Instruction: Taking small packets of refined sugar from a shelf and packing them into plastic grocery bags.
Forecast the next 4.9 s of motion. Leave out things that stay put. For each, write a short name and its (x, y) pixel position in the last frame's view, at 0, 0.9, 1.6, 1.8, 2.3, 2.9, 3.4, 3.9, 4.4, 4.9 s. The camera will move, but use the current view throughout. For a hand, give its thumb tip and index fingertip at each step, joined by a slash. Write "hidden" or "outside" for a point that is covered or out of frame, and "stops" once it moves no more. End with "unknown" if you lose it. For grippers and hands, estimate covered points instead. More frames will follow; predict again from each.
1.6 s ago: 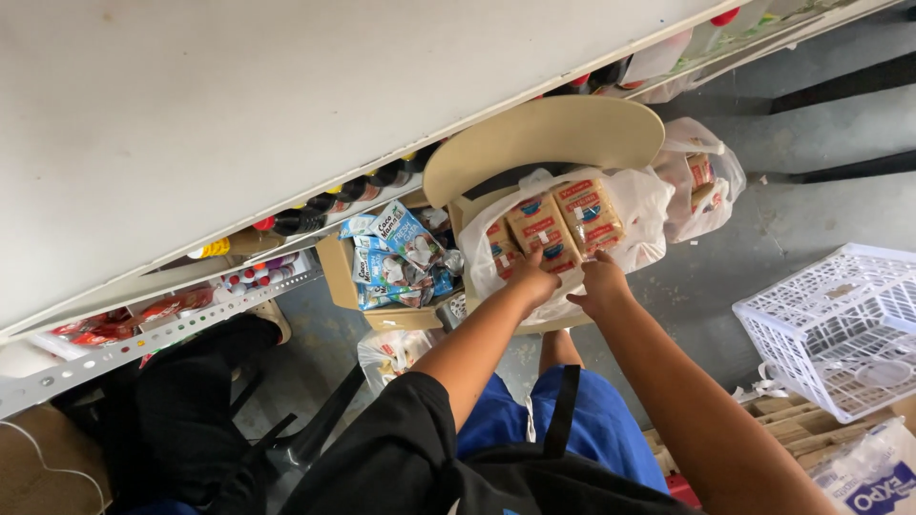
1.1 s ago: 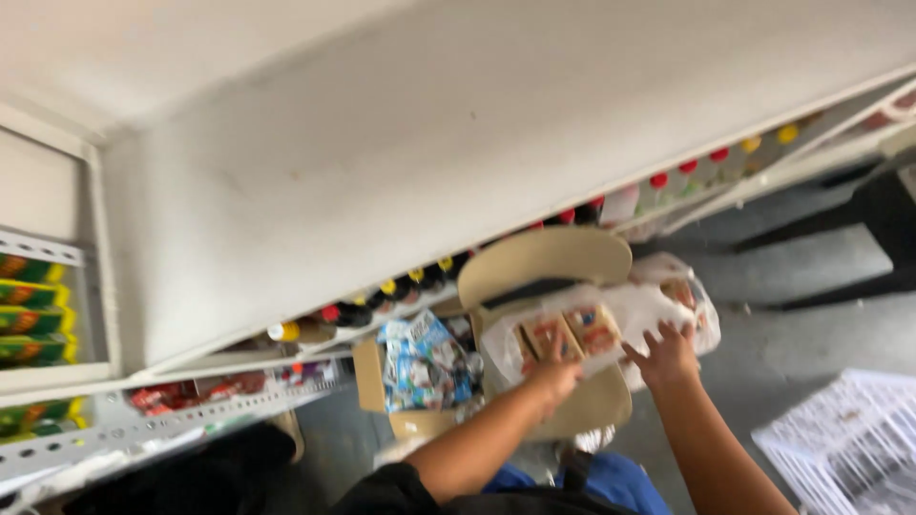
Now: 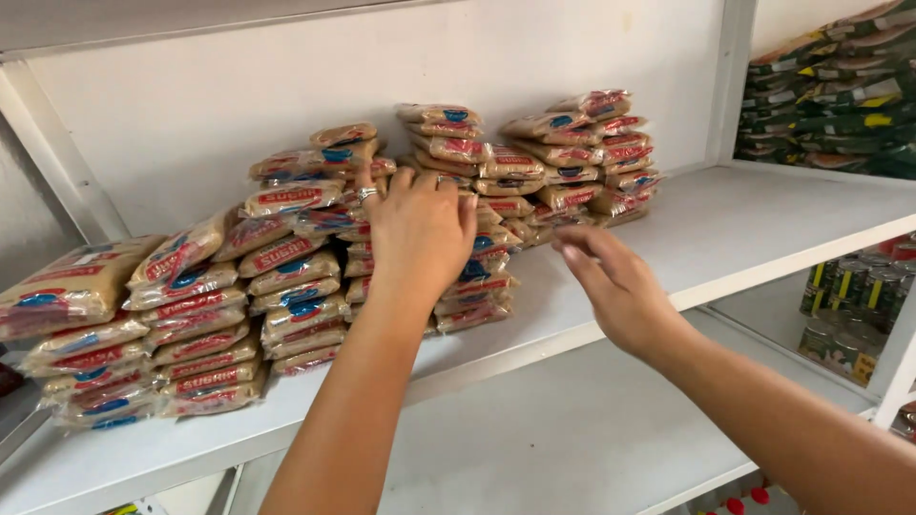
tan sugar packet: (479, 217) (471, 219) (599, 300) (662, 432) outside outside outside outside outside outside
left hand: (470, 202)/(449, 204) (470, 241)/(459, 227) (547, 270)/(563, 241) (603, 381)/(610, 355) outside outside outside outside outside outside
right hand: (572, 252)/(560, 236) (491, 195)/(478, 211) (667, 273)/(618, 279) (759, 425)/(688, 385) outside outside outside outside outside outside

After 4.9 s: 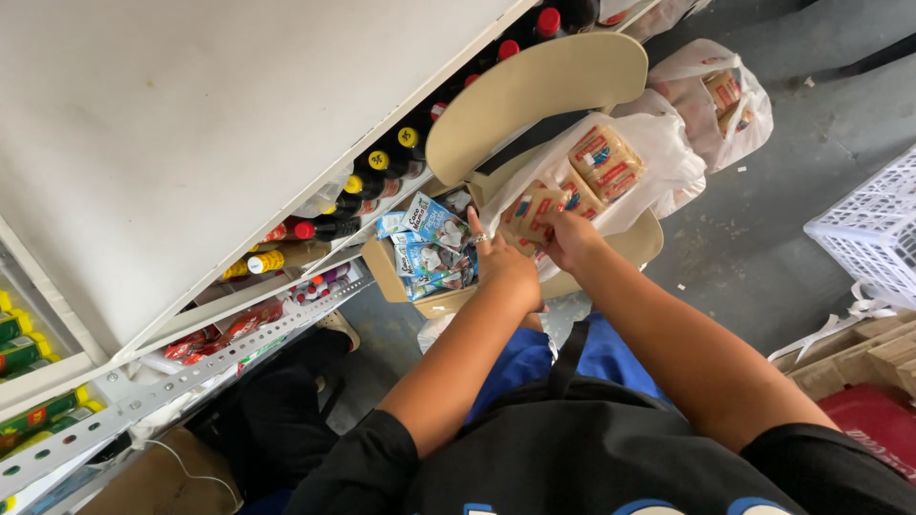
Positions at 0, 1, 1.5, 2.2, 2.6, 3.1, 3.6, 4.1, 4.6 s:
white plastic grocery bag: (601, 179) (587, 185) (585, 216) (549, 381) stops
left hand: (542, 321)/(519, 265) (547, 306)/(525, 284) (551, 298)/(533, 273) (557, 237)/(542, 152) unknown
right hand: (539, 214)/(535, 203) (554, 228)/(548, 237) (645, 176)/(635, 158) (685, 39)/outside unknown

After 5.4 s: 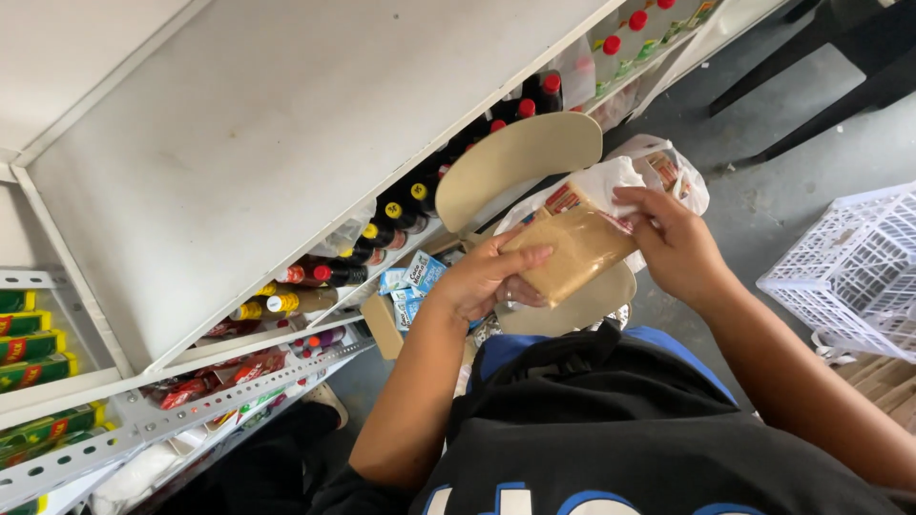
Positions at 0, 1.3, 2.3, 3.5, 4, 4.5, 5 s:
white plastic grocery bag: (587, 193) (587, 193) (559, 192) hidden hidden hidden (462, 234)
tan sugar packet: (572, 250) (555, 194) stops
left hand: (543, 253)/(551, 234) (558, 215)/(543, 202) (569, 222)/(535, 215) outside outside outside unknown
right hand: (633, 226)/(614, 200) (568, 204)/(562, 208) (642, 182)/(637, 191) outside outside outside unknown

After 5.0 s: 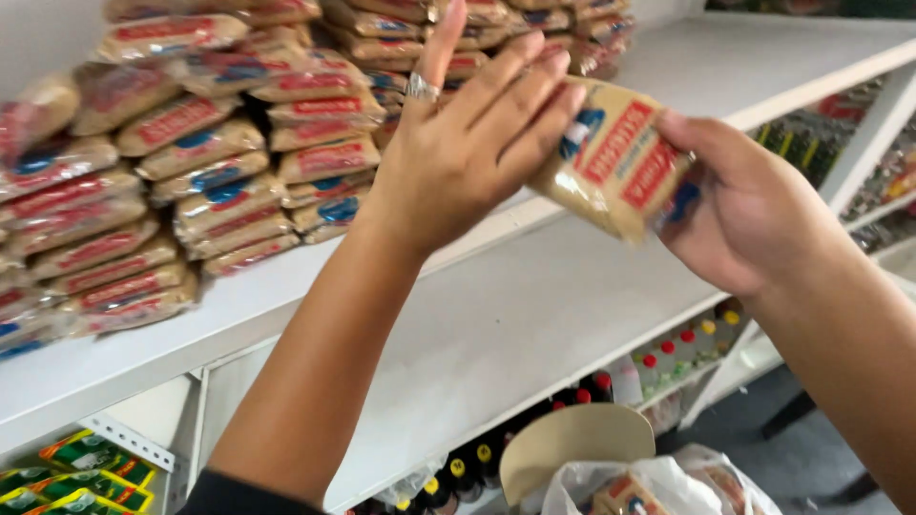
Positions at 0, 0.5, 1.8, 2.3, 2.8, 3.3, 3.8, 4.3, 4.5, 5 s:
white plastic grocery bag: (623, 489) (623, 489) (627, 467) (624, 492) (616, 487) (622, 488) (627, 487) (625, 499) (605, 504) (623, 503)
tan sugar packet: (615, 157) (703, 414) (663, 495) (636, 514) (583, 510) (584, 501) (581, 513) outside outside hidden
left hand: (530, 129)/(560, 97) (627, 410)/(640, 389) (587, 476)/outside (600, 498)/(596, 495) outside (577, 507)/(561, 485) (592, 473)/(558, 465) (602, 464)/(579, 460) (608, 466)/(590, 459) (611, 378)/(598, 340)
right hand: (679, 116)/(627, 122) (756, 385)/(710, 349) (689, 509)/(690, 507) outside/(657, 513) outside/(574, 514) outside outside (622, 489)/(614, 458) (629, 468)/(634, 448) (614, 334)/(594, 321)

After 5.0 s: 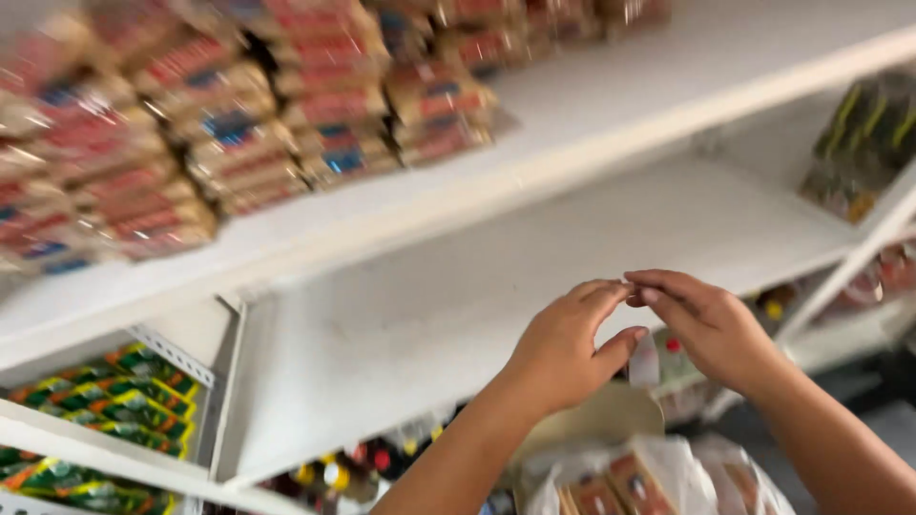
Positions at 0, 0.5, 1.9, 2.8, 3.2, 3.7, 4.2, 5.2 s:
white plastic grocery bag: (615, 484) (615, 484) (615, 484) (615, 484) (615, 484) (615, 484) (615, 484) (626, 424)
tan sugar packet: (441, 97) (441, 97) (614, 343) (672, 468) (663, 480) (647, 483) (614, 479) (601, 463)
left hand: (641, 343)/(630, 301) (387, 105)/(350, 104) (548, 331)/(535, 300) (636, 471)/(640, 439) (633, 455)/(633, 460) (610, 438)/(619, 460) (591, 440)/(595, 450) (588, 419)/(591, 425)
right hand: (650, 297)/(630, 281) (456, 96)/(463, 86) (695, 317)/(648, 307) outside/(702, 465) (737, 473)/(699, 470) (668, 514)/(666, 469) (629, 487)/(631, 484) (625, 485)/(642, 492)

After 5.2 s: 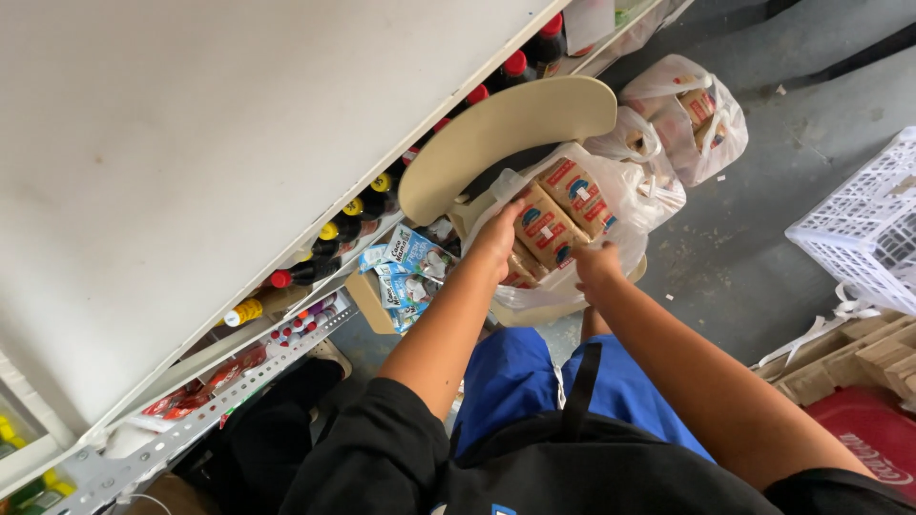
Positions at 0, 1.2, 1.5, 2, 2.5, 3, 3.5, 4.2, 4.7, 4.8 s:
white plastic grocery bag: (558, 222) outside stops
tan sugar packet: hidden hidden hidden hidden hidden hidden (532, 431) (556, 320) (536, 293) (536, 290)
left hand: (518, 198)/(525, 195) (404, 326)/(419, 198) unknown
right hand: (571, 244)/(591, 240) (469, 193)/(425, 142) unknown

